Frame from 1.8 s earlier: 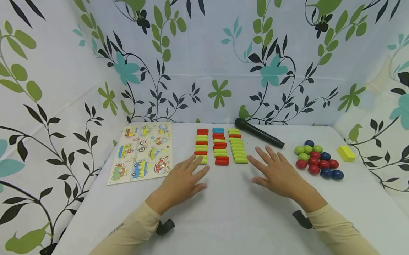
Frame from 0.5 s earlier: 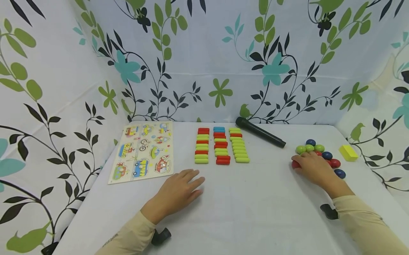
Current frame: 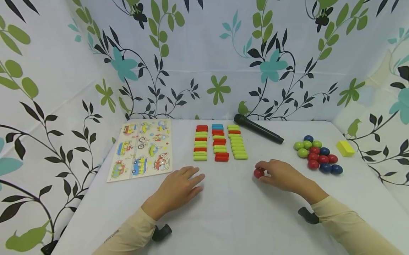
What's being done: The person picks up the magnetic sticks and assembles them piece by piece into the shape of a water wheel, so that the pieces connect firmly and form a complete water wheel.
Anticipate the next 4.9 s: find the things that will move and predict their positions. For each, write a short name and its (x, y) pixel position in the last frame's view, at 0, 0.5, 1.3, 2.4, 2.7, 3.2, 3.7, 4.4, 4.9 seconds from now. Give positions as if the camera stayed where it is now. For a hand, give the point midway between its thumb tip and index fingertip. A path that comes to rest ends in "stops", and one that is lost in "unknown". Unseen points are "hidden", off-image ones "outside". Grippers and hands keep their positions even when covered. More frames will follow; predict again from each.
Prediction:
red magnetic ball: (259, 173) (249, 184) (248, 186) (248, 185) (248, 185) (248, 186) (246, 187) stops
lime green magnetic stick: (200, 159) (200, 159) (203, 159) (235, 185) stops
left hand: (200, 183) (202, 177) (197, 159) (229, 185) stops
right hand: (255, 175) (246, 186) (245, 188) (244, 187) (244, 187) (244, 187) (243, 182) (238, 159) (236, 160)

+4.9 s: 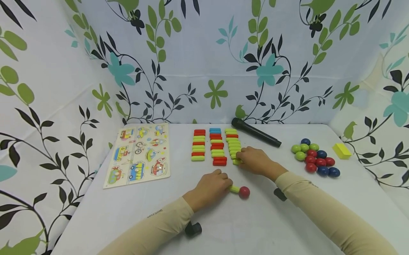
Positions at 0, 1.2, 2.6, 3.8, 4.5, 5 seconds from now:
lime green magnetic stick: (237, 162) (239, 179) (230, 180) stops
lime green magnetic stick: (234, 157) (234, 157) (236, 156) (245, 174) (242, 179) (242, 179)
right hand: (234, 163) (236, 178) (234, 158) (243, 174) (239, 180) (239, 180)

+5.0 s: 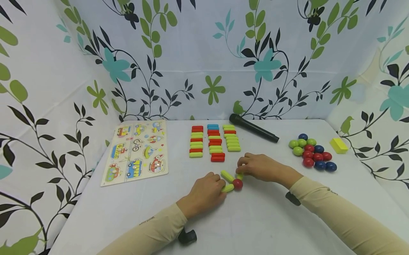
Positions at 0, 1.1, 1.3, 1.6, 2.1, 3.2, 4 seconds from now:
lime green magnetic stick: (228, 188) (228, 196) (228, 197) (232, 199) (234, 200) stops
lime green magnetic stick: (228, 176) (228, 182) (227, 184) (227, 187) stops
lime green magnetic stick: (240, 176) (237, 176) (236, 174) (234, 175) stops
lime green magnetic stick: (233, 149) (233, 149) (233, 149) (232, 150) (233, 150) (244, 170) (244, 179)
left hand: (221, 190) (221, 181) (220, 183) (220, 187) stops
right hand: (237, 176) (235, 171) (236, 155) (233, 151) (232, 152) (242, 170) (242, 178)

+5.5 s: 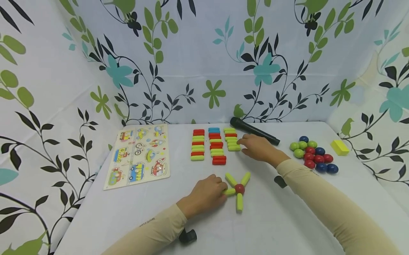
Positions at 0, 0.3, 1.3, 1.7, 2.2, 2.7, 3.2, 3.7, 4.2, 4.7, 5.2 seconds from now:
lime green magnetic stick: (235, 149) (232, 149) (238, 151) (254, 170) (248, 188) (248, 186) stops
right hand: (236, 149) (233, 150) (237, 154) (251, 173) (247, 189) (246, 187) (246, 186) (242, 151) (230, 148) (232, 148) (236, 153)

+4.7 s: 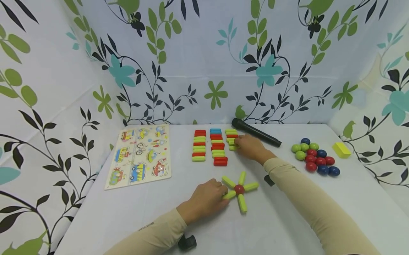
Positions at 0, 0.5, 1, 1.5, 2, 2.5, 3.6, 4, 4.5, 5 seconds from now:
lime green magnetic stick: (233, 148) (238, 151) (258, 177) (251, 197) stops
green magnetic ball: (300, 155) (300, 155) (300, 155) (300, 155) (300, 155) (300, 155) (299, 154) (297, 151) (265, 152) (248, 164)
right hand: (233, 149) (238, 154) (255, 180) (249, 199) (248, 197) (253, 187) (295, 154) (291, 152) (261, 152) (244, 162)

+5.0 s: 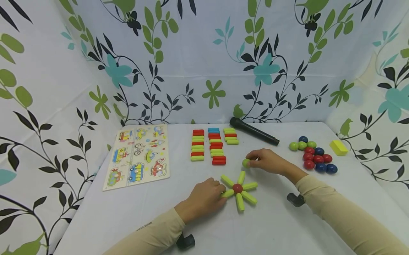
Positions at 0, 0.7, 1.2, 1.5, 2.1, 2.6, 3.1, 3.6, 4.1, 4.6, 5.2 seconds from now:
green magnetic ball: (293, 146) (293, 146) (293, 146) (293, 146) (292, 146) (292, 146) (283, 147) (265, 173) (259, 181) stops
right hand: (243, 161) (240, 166) (239, 165) (240, 164) (288, 142) (289, 146) (278, 147) (260, 172) (255, 179) (255, 168) (235, 142)

